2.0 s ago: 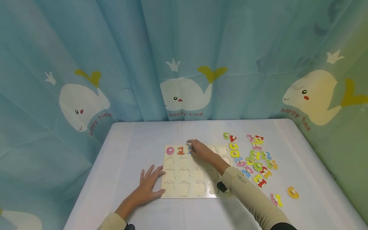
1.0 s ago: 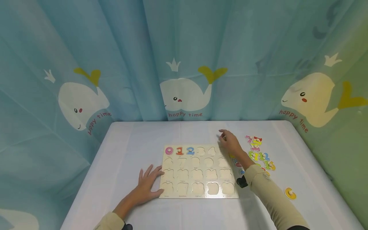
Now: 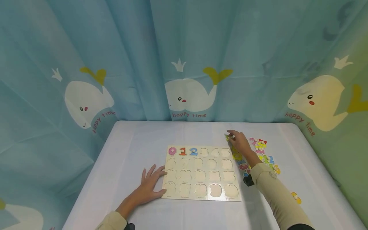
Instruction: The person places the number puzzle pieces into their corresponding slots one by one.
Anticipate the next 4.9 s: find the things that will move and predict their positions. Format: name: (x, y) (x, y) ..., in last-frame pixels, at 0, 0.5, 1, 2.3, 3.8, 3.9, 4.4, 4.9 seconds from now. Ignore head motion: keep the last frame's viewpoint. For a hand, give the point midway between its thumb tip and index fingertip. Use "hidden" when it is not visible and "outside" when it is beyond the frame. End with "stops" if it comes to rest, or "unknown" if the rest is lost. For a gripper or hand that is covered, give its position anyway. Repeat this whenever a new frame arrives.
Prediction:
green number 3 puzzle piece: (228, 137) (227, 136) (219, 140) (203, 150) stops
right hand: (228, 135) (227, 134) (219, 137) (200, 147) (224, 137) (228, 136) (231, 139) (235, 137)

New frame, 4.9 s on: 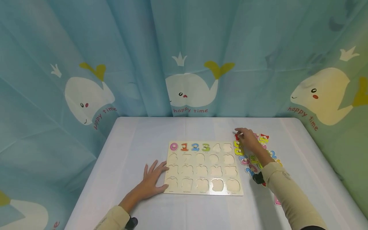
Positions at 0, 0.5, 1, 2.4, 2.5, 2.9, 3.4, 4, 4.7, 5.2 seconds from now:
red number 4 puzzle piece: (237, 137) (238, 134) (229, 137) hidden hidden hidden hidden (216, 147) stops
right hand: (237, 133) (237, 131) (228, 133) (212, 143) (212, 143) (212, 143) (212, 142) (229, 135) (235, 141) (237, 140)

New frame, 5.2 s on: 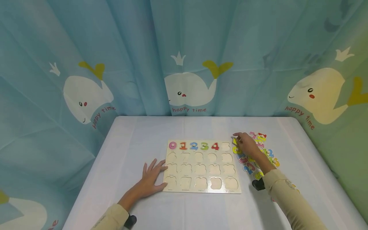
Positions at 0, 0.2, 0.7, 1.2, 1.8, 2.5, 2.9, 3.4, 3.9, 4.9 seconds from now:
yellow number 5 puzzle piece: (235, 142) (234, 140) (230, 144) (226, 145) stops
right hand: (235, 139) (235, 137) (229, 141) (226, 142) (224, 142) (223, 143) (223, 143) (225, 138) (251, 129) (257, 130)

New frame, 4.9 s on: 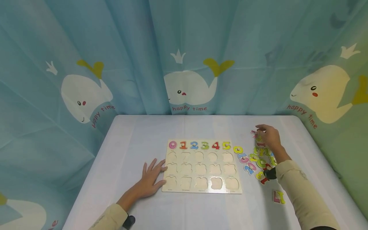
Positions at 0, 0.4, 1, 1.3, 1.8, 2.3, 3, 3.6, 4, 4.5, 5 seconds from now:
orange number 6 puzzle piece: (296, 190) (296, 190) (296, 190) (296, 190) (296, 190) (296, 190) (296, 190) (296, 190) (295, 189) (294, 189) (285, 181)
right hand: (259, 129) (261, 129) (263, 131) (265, 131) (269, 135) (272, 144) (276, 152) (288, 171) (294, 184) (291, 188) (283, 178)

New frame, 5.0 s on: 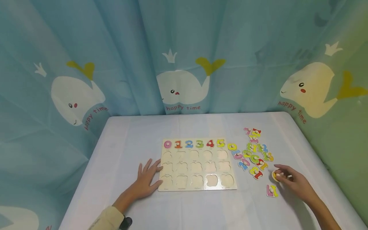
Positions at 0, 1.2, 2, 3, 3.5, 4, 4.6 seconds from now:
orange number 6 puzzle piece: (277, 175) (219, 155) (195, 153) (178, 155) (172, 155) (166, 155) (166, 155)
right hand: (276, 172) (217, 152) (193, 150) (175, 154) (169, 153) (163, 153) (163, 154)

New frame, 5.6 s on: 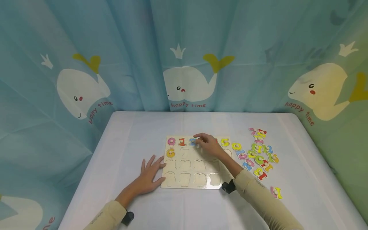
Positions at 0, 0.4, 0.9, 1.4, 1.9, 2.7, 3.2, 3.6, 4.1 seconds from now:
pink number 7 puzzle piece: (252, 131) (252, 131) (252, 131) (253, 131) (252, 130) (247, 128) (243, 131) (237, 131) (220, 135)
right hand: (195, 139) (224, 133) (256, 128) (258, 129) (256, 128) (250, 126) (245, 127) (238, 128) (221, 132)

